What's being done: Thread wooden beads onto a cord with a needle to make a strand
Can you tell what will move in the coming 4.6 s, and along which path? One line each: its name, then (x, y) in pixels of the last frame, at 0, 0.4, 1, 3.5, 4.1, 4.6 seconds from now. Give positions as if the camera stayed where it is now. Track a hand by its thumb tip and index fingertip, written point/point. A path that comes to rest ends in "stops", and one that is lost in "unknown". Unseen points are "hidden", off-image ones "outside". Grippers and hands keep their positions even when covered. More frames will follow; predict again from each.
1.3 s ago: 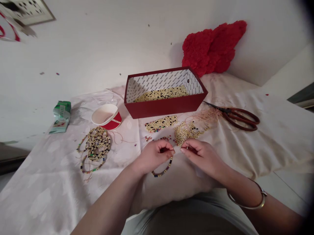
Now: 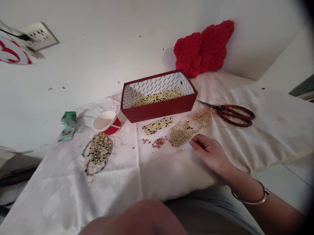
multicolored bead strand on a cord: hidden hidden hidden hidden (129, 196) (134, 190)
right hand: (191, 142)/(193, 148) (191, 145)/(192, 150) (190, 147)/(191, 152) (187, 143)/(189, 147) (185, 142)/(186, 144) (188, 145)/(185, 143)

